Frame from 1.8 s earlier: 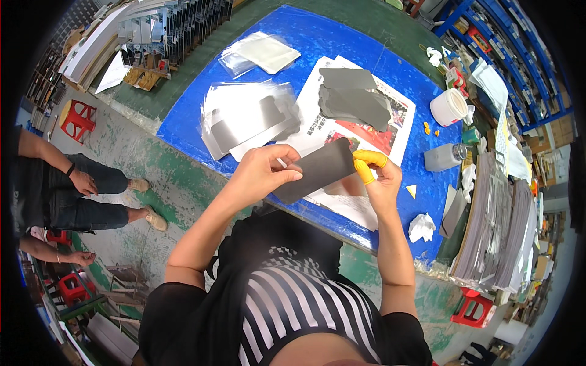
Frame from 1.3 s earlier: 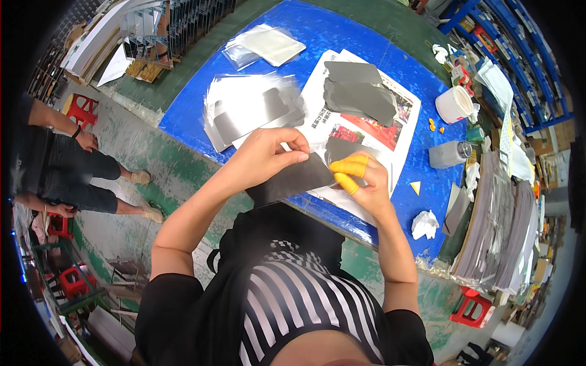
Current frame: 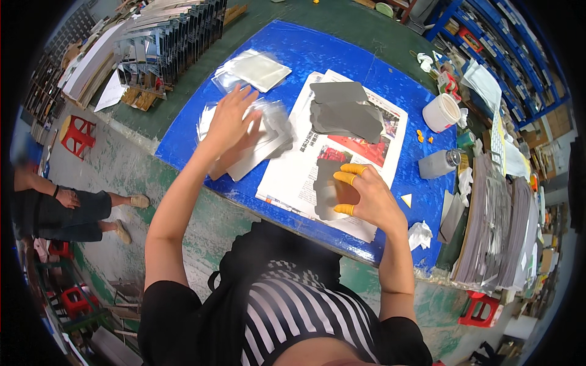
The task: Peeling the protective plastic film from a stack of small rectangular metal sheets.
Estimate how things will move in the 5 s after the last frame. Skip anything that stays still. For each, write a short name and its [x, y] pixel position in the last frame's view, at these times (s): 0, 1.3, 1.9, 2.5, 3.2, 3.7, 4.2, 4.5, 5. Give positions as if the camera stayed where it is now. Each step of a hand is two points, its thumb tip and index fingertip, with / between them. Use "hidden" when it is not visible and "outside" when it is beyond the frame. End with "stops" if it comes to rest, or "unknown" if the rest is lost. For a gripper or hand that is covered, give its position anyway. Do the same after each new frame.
thin rectangular metal sheet: [337, 199] [378, 159] [383, 152] [388, 157] [380, 160] [351, 172] [323, 192] [307, 201] [261, 161]
clear plastic sleeve: hidden [270, 155] [322, 177] [326, 192] [337, 205] [307, 211] [310, 201] [306, 200] [263, 159]
left hand: [258, 114]/[256, 93] [266, 138]/[262, 124] [296, 184]/[296, 177] [301, 186]/[301, 181] [315, 201]/[317, 188] [310, 195]/[306, 179] [311, 187]/[307, 175] [311, 188]/[308, 177] [266, 145]/[265, 131]
right hand: [341, 206]/[342, 178] [394, 153]/[389, 149] [401, 160]/[401, 152] [405, 163]/[404, 156] [395, 169]/[396, 160] [368, 176]/[375, 155] [360, 180]/[359, 165] [347, 193]/[342, 184] [358, 182]/[354, 171]

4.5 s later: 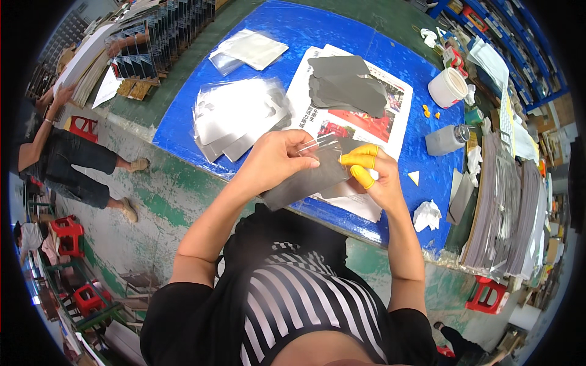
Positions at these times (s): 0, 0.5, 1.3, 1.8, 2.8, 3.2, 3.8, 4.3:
thin rectangular metal sheet: [307, 178] [255, 135] [238, 121] [242, 114] stops
thin rectangular metal sheet: [355, 181] [355, 181] [355, 181] [349, 177] [354, 176] [389, 142] [376, 131] [402, 131]
clear plastic sleeve: [305, 176] [257, 133] [238, 121] [242, 114] stops
clear plastic sleeve: hidden hidden hidden hidden [252, 48] [252, 26] [288, 155] [336, 177]
left hand: [313, 164]/[309, 153] [264, 120]/[262, 107] [261, 124]/[250, 94] [254, 108]/[248, 86] [253, 39]/[251, 42] [239, 24]/[231, 22] [271, 148]/[267, 137] [315, 172]/[318, 168]
right hand: [352, 169]/[346, 160] [363, 158]/[358, 146] [367, 151]/[364, 139] [357, 196]/[356, 178] [359, 192]/[362, 185] [401, 142]/[405, 135] [391, 131]/[406, 110] [413, 140]/[424, 128]

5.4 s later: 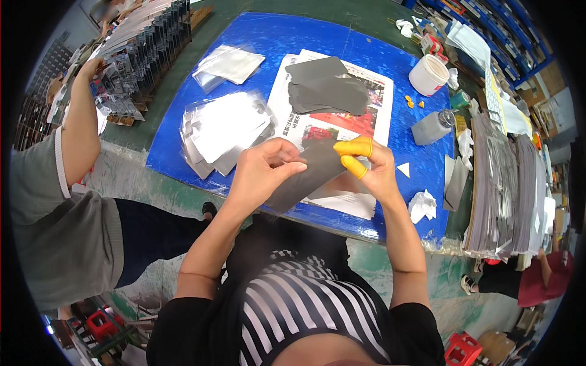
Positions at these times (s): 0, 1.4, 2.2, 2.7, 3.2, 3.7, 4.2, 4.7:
thin rectangular metal sheet: [304, 176] [229, 128] stops
thin rectangular metal sheet: [341, 186] [352, 179] [367, 127] [370, 130] [372, 120] [356, 122] [342, 155] [312, 196]
clear plastic sleeve: [300, 178] [229, 128] stops
clear plastic sleeve: hidden hidden [218, 39] [241, 115] [297, 157] [322, 182] [294, 206] [307, 196]
left hand: [300, 166]/[295, 157] [236, 94]/[235, 79] [211, 42]/[209, 42] [221, 105]/[214, 100] [283, 174]/[278, 160] [301, 195]/[299, 179] [295, 190]/[292, 172] [299, 194]/[296, 179]
right hand: [344, 158]/[340, 145] [362, 181]/[362, 169] [357, 124]/[356, 117] [354, 133]/[381, 99] [384, 129]/[409, 106] [380, 132]/[409, 109] [366, 156]/[385, 128] [351, 192]/[353, 181]

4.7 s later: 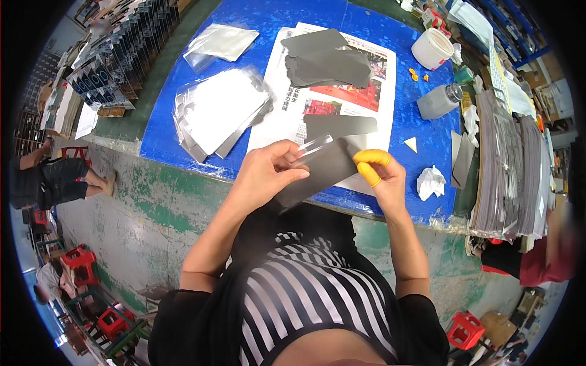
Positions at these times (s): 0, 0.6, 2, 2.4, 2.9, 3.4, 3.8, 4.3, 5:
thin rectangular metal sheet: [318, 173] [251, 141] [226, 110] stops
thin rectangular metal sheet: [353, 157] [353, 157] [358, 113] [369, 112] [373, 112] [371, 106] [392, 93] [353, 107] [324, 148]
clear plastic sleeve: [311, 174] [251, 141] [226, 110] stops
clear plastic sleeve: hidden hidden [216, 39] [216, 22] [267, 85] [261, 140] [308, 155] [306, 169] [287, 174]
left hand: [303, 172]/[299, 156] [249, 137]/[245, 121] [232, 44]/[230, 42] [220, 20]/[215, 18] [261, 99]/[251, 96] [258, 143]/[252, 138] [286, 163]/[281, 147] [289, 167]/[280, 154] [299, 166]/[289, 149]
right hand: [358, 167]/[360, 156] [353, 177]/[355, 148] [373, 112]/[378, 99] [382, 115]/[384, 99] [385, 108]/[389, 84] [394, 111]/[396, 91] [422, 106]/[416, 93] [383, 115]/[385, 101] [375, 128]/[376, 107]

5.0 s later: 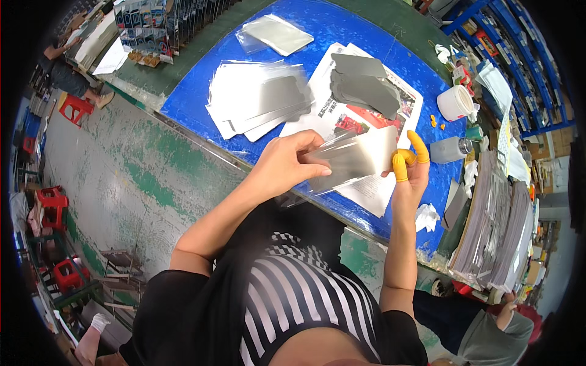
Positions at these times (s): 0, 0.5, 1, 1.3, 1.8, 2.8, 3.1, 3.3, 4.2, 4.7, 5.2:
thin rectangular metal sheet: [353, 160] [323, 188] [332, 180] [314, 167] [256, 99] [260, 95] stops
thin rectangular metal sheet: [352, 147] [352, 147] [352, 147] [352, 147] [352, 147] [368, 162] [348, 160] [342, 163] [345, 170] [343, 168] [343, 174]
clear plastic sleeve: [313, 174] [323, 188] [332, 180] [314, 167] [256, 99] [260, 95] stops
crumpled white tissue: [427, 217] [427, 217] [427, 217] [427, 217] [427, 217] [427, 217] [427, 217] [427, 217] [361, 151] [349, 171] [371, 173]
left hand: [325, 170]/[318, 153] [332, 179]/[332, 162] [332, 170]/[333, 159] [301, 149]/[303, 145] [263, 98]/[257, 68] [335, 168]/[337, 139] [338, 178]/[337, 142] [329, 169]/[328, 128] [330, 202]/[333, 156] [334, 203]/[336, 149] [335, 207]/[336, 155]
right hand: [397, 156]/[402, 139] [371, 184]/[369, 173] [366, 169]/[372, 152] [356, 177]/[356, 165] [371, 175]/[374, 156] [382, 173]/[377, 164] [358, 200]/[364, 175] [407, 207]/[430, 194] [367, 156]/[369, 146] [354, 170]/[359, 159] [369, 175]/[374, 161]

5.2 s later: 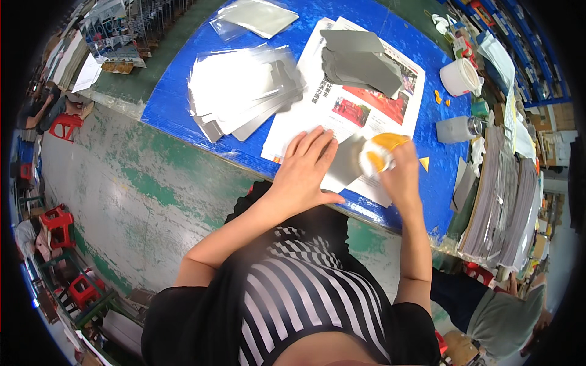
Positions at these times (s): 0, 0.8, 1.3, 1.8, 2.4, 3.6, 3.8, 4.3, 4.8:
thin rectangular metal sheet: [344, 163] hidden hidden [354, 162] [357, 155] [360, 112] [360, 123] [345, 123] [355, 115]
clear plastic sleeve: hidden hidden hidden hidden hidden [253, 17] [253, 17] [254, 18] outside
crumpled white tissue: [375, 158] [347, 188] [376, 164] [359, 188] [393, 156] [427, 160] stops
right hand: [373, 160]/[377, 145] [353, 183]/[352, 171] [366, 169]/[369, 155] [359, 183]/[359, 174] [386, 148]/[387, 141] [394, 115]/[389, 104] [393, 118]/[389, 110] [373, 122]/[373, 113] [385, 117]/[381, 108]

